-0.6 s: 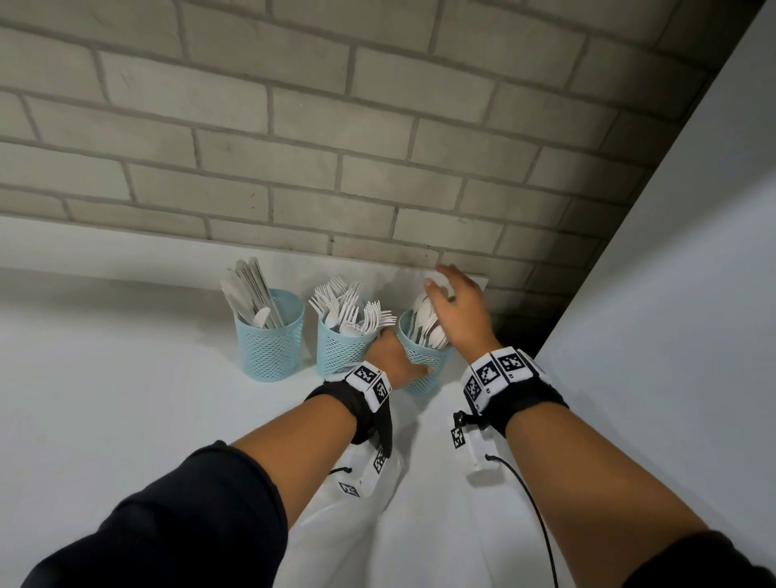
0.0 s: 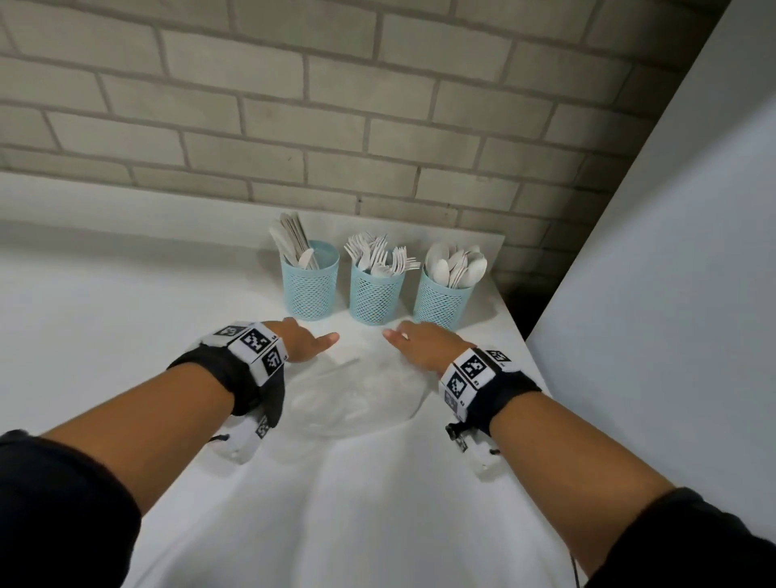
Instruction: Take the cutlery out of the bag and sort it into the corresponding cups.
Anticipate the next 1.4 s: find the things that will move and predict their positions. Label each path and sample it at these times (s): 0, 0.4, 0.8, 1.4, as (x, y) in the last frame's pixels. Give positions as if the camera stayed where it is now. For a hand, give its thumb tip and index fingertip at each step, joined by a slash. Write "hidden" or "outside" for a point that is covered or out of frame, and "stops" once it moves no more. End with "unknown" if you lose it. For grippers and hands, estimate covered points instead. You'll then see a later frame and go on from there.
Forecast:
clear plastic bag: (354, 394) (351, 399) (359, 365) hidden
left hand: (336, 330)/(298, 324) (350, 322)/(346, 348) (343, 313)/(336, 323) (363, 293)/(362, 305)
right hand: (383, 328)/(396, 337) (348, 327)/(351, 346) (382, 312)/(364, 340) (373, 299)/(370, 307)

